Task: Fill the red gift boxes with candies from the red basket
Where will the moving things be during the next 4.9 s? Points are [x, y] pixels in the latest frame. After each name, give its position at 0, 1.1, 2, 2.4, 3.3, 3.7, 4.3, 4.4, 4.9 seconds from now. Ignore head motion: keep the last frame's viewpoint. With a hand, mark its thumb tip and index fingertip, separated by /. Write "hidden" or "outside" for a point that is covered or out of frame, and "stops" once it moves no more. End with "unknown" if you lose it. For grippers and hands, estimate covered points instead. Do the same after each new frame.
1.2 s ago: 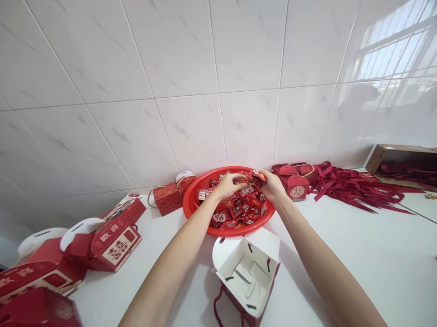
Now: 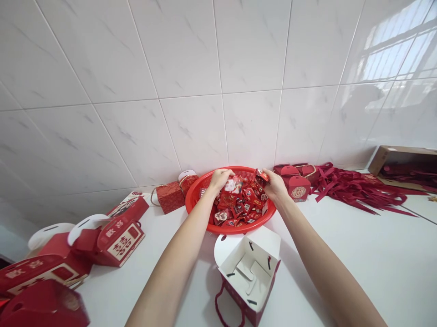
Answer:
handful of red wrapped candies: [262, 176] [257, 175] [257, 176] [256, 176] [253, 178] [252, 178] [252, 181] [253, 180] [255, 181]
left hand: [235, 174]/[234, 178] [249, 179]/[251, 186] [254, 222]/[255, 224] [248, 222]/[252, 220] [248, 179]/[242, 181] [244, 170]/[237, 176] [243, 175]/[240, 182] [237, 175]/[235, 182] [251, 219]/[255, 205]
right hand: [259, 168]/[264, 171] [255, 168]/[259, 176] [256, 168]/[260, 177] [256, 169]/[260, 176] [250, 171]/[253, 177] [249, 173]/[252, 178] [244, 174]/[250, 182] [245, 173]/[251, 180] [248, 173]/[254, 177]

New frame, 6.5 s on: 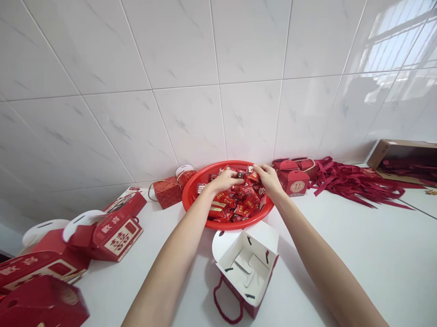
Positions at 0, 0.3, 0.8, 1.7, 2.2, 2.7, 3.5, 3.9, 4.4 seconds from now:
red gift box with red cord handle: [245, 270] [245, 270] [245, 270] [245, 270] [245, 270] [245, 270] [245, 270] [248, 273] [249, 281]
handful of red wrapped candies: [253, 173] [253, 172] [252, 172] [256, 171] [257, 169] [256, 170] [255, 166] [249, 239] [248, 271]
left hand: [247, 183]/[242, 183] [240, 172]/[235, 178] [240, 174]/[236, 181] [241, 202]/[255, 195] [244, 186]/[235, 190] [238, 173]/[237, 170] [238, 179]/[235, 175] [223, 268]/[222, 264] [215, 291]/[232, 267]
right hand: [251, 164]/[255, 171] [253, 165]/[255, 171] [254, 168]/[252, 169] [259, 164]/[259, 166] [259, 164]/[258, 165] [255, 165]/[255, 166] [248, 165]/[249, 161] [242, 234]/[237, 235] [243, 255]/[236, 257]

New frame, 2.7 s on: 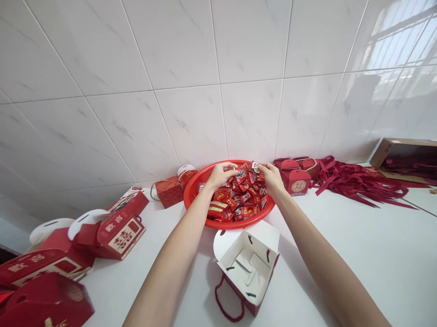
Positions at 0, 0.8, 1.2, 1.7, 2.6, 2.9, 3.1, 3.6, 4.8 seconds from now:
red gift box with red cord handle: [247, 268] [247, 268] [249, 270] [251, 277] [249, 276] [248, 275] [249, 276] [250, 274] [246, 269]
handful of red wrapped candies: [257, 170] [256, 166] [250, 237] [250, 270] [249, 272] [253, 268] [253, 273] [255, 272] hidden
left hand: [239, 172]/[238, 169] [239, 179]/[236, 174] [224, 266]/[223, 263] [216, 289]/[233, 265] unknown
right hand: [256, 164]/[256, 165] [249, 164]/[250, 160] [243, 233]/[238, 233] [244, 254]/[237, 255] [254, 252]/[252, 265] [251, 276]/[249, 274] [248, 265]/[244, 263] [258, 258]/[245, 266] unknown

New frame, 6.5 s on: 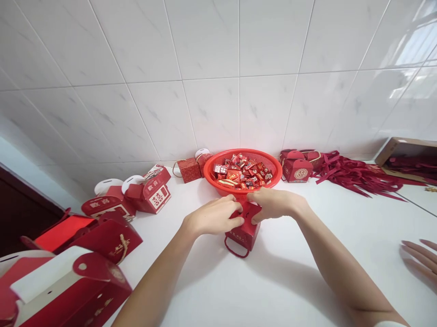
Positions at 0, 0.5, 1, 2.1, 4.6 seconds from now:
red gift box with red cord handle: [244, 227] [256, 225] [259, 225] [299, 170] [298, 170]
red gift box with tan rope handle: [111, 241] [111, 241] [111, 241] [111, 241] [123, 273]
red gift box with round gold emblem: [75, 291] [75, 291] [75, 291] [75, 291] [171, 237]
red double-happiness gift box: [152, 194] [152, 194] [152, 194] [152, 194] [170, 196]
red double-happiness gift box: [109, 203] [109, 203] [109, 203] [109, 203] [139, 215]
left hand: [242, 219]/[237, 224] [257, 224]/[259, 217] [251, 217]/[256, 221] [251, 204]/[252, 189] [176, 180]/[172, 186]
right hand: [254, 223]/[256, 213] [254, 227]/[257, 214] [249, 227]/[248, 211] [290, 166]/[311, 157] [134, 318]/[134, 298]

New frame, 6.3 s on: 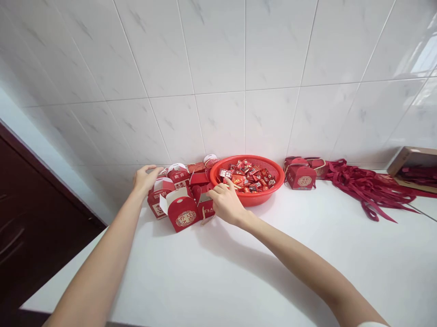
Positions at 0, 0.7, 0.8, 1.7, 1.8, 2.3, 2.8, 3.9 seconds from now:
red gift box with tan rope handle: [208, 205] [212, 225] [217, 222] [232, 227] [234, 228] [237, 233] [245, 226] [245, 227]
left hand: [163, 168]/[158, 169] [231, 199]/[238, 200] [221, 209]/[227, 205] [206, 219]/[219, 223] [207, 223]/[224, 227] [215, 237]/[226, 209] [230, 235]/[226, 215] [243, 200]/[246, 184]
right hand: [218, 199]/[208, 201] [219, 229]/[216, 238] [225, 223]/[225, 230] [239, 208]/[250, 221] [248, 214]/[258, 220] [254, 248]/[256, 226] [262, 225]/[261, 211] [253, 193]/[256, 190]

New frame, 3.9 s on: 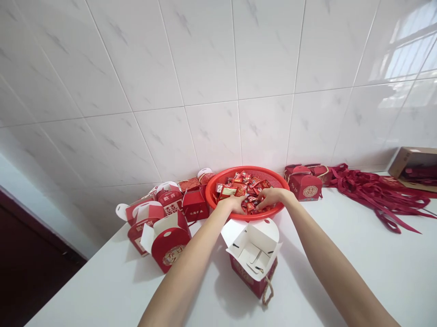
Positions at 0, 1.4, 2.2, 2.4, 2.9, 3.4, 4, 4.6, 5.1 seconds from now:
small bunch of red wrapped candies: [259, 196] [255, 190] [255, 191] [255, 191] [253, 190] [259, 188] [254, 186] [251, 187] [263, 182]
left hand: [246, 221]/[248, 199] [252, 204]/[251, 193] [252, 198]/[250, 192] [250, 197]/[251, 190] [253, 192]/[252, 197] [239, 208]/[249, 207] [252, 194]/[248, 190] [251, 191]/[248, 184] [253, 214]/[256, 207]
right hand: [257, 211]/[260, 206] [253, 196]/[254, 189] [254, 196]/[257, 194] [254, 195]/[257, 193] [252, 197]/[256, 195] [256, 197]/[260, 191] [253, 191]/[257, 189] [251, 192]/[255, 192] [256, 182]/[262, 182]

